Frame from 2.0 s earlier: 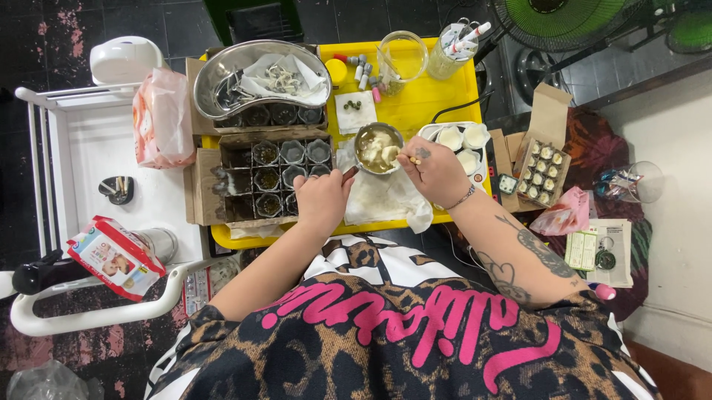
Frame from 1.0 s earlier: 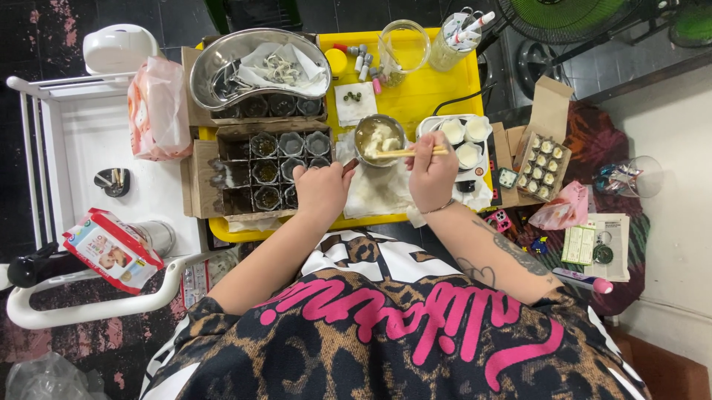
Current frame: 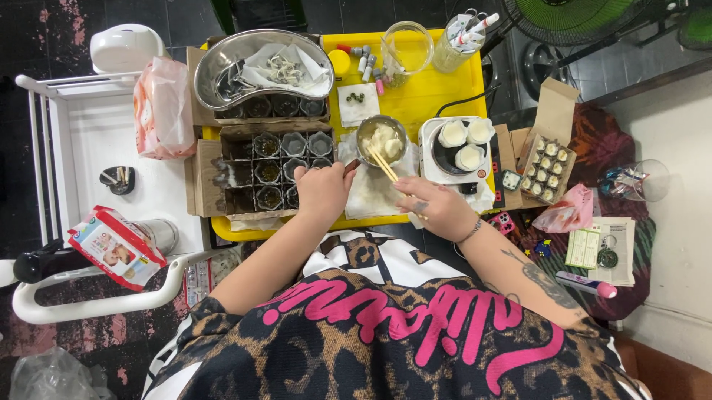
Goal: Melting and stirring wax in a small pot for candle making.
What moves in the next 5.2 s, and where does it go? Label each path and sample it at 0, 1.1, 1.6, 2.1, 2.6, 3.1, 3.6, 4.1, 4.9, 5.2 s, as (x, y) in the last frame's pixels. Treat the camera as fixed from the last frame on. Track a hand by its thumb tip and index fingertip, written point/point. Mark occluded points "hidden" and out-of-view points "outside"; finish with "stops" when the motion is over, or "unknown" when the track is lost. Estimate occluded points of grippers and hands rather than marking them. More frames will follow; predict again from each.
wooden chopsticks: (396, 180) (415, 165) (404, 164) (398, 181) (408, 184) (405, 177) (412, 147) (418, 147) (398, 162) (393, 170)
right hand: (405, 208)/(399, 202) (408, 176)/(409, 169) (410, 184)/(400, 178) (405, 210)/(397, 204) (408, 197)/(399, 186) (408, 193)/(396, 182) (418, 159)/(408, 150) (423, 154)/(417, 147) (399, 172)/(394, 167) (393, 181)/(384, 177)

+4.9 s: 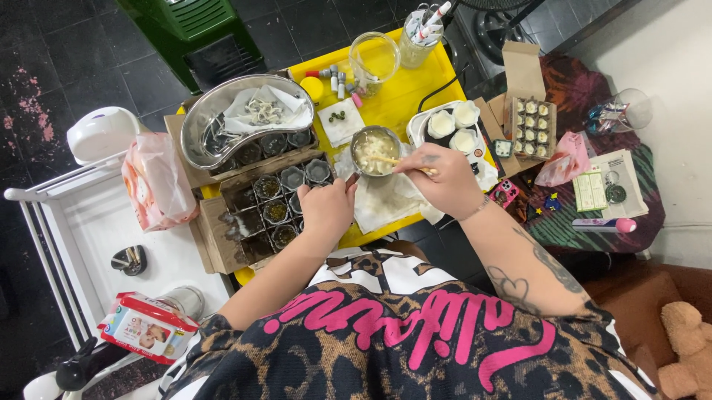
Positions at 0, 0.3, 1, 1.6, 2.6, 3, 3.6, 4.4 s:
wooden chopsticks: (400, 163) (398, 172) (390, 165) (393, 155) (380, 150) (389, 155) (386, 146) (387, 138)
right hand: (404, 172)/(399, 169) (401, 181)/(391, 181) (397, 177)/(388, 178) (399, 166)/(390, 170) (386, 157)/(378, 161) (395, 164)/(387, 168) (395, 149)/(386, 152) (397, 145)/(392, 150)

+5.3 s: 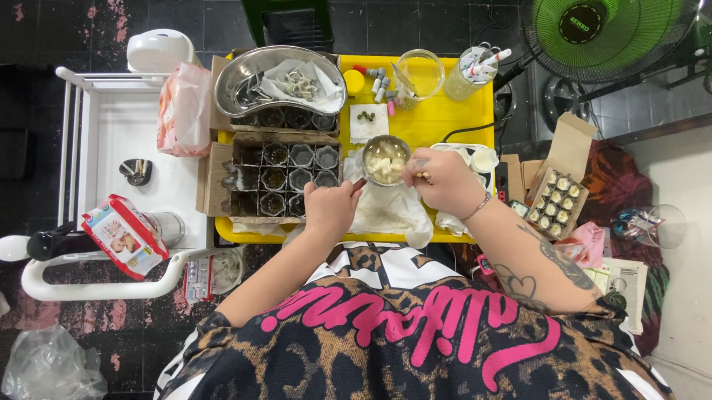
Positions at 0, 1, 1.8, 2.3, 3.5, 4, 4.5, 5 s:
right hand: (417, 181)/(409, 184) (417, 179)/(411, 180) (412, 170)/(409, 170) (419, 183)/(417, 185) (413, 163)/(414, 168) (403, 170)/(405, 174) (409, 167)/(415, 169) (410, 170)/(410, 170)

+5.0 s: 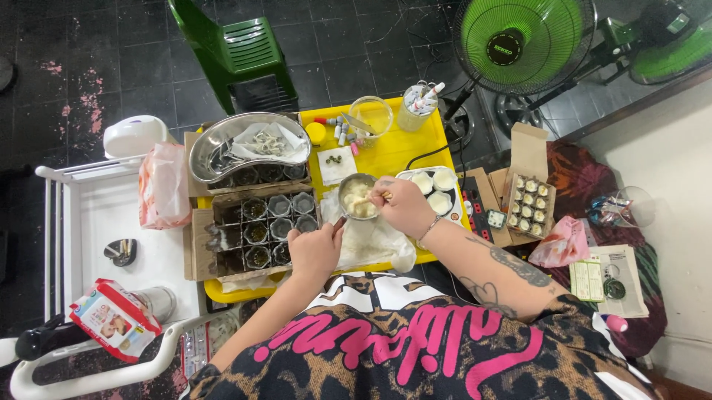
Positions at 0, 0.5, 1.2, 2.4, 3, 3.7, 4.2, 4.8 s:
wooden chopsticks: (372, 198) (372, 200) (367, 197) (375, 197) (370, 201) (389, 182) (407, 195) (408, 206)
right hand: (374, 200)/(375, 200) (369, 204)/(375, 205) (372, 197)/(376, 199) (371, 203)/(378, 202) (367, 211)/(373, 210) (384, 182)/(385, 173) (418, 191)/(422, 183) (419, 206)/(420, 197)

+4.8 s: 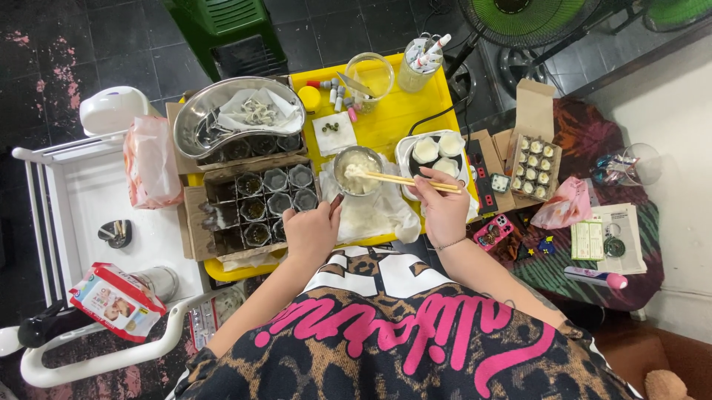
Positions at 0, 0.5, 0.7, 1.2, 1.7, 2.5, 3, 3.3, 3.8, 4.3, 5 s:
wooden chopsticks: (409, 181) (408, 190) (416, 198) (404, 183) (385, 200) (398, 197) (418, 194) (419, 187) (416, 182) (398, 205) (402, 202)
left hand: (338, 209)/(326, 220) (338, 208)/(327, 220) (338, 208)/(326, 220) (338, 210)/(326, 221) (338, 210)/(327, 221) (337, 210)/(325, 221) (338, 208)/(325, 220) (339, 208)/(326, 221) (339, 207)/(326, 220) (342, 211)/(321, 216) (442, 152)/(451, 155)
right hand: (421, 180)/(421, 170) (422, 193)/(424, 191) (430, 199)/(435, 198) (411, 190)/(412, 189) (403, 235)/(401, 236) (407, 215)/(405, 211) (429, 195)/(431, 191) (431, 185)/(434, 181) (427, 185)/(429, 176) (409, 225)/(399, 221) (408, 231)/(405, 225)

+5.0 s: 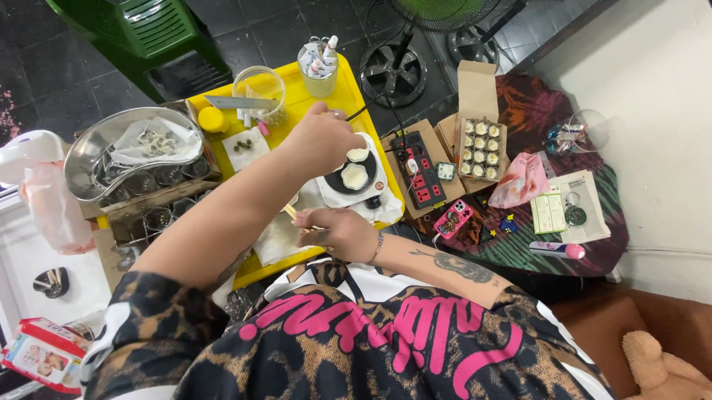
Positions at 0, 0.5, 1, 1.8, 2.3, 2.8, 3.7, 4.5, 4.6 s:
wooden chopsticks: (293, 212) (299, 214) (299, 213) (306, 206) (290, 185) (280, 211) (271, 233) (266, 229) (268, 228)
small glass cup of white wax: (357, 150) (359, 152) (358, 149) (264, 166) (257, 239) (269, 238) stops
left hand: (336, 152)/(348, 153) (343, 153)/(363, 151) (340, 163)/(351, 147) (273, 186)/(261, 146) (271, 251)/(256, 221) (282, 247)/(259, 227) stops
right hand: (305, 241)/(298, 236) (315, 241)/(307, 241) (316, 243)/(308, 241) (310, 221)/(302, 220) (295, 186)/(297, 181) (287, 206)/(295, 197) (270, 233)/(277, 231) (266, 229)/(271, 228) (268, 228)/(274, 226)

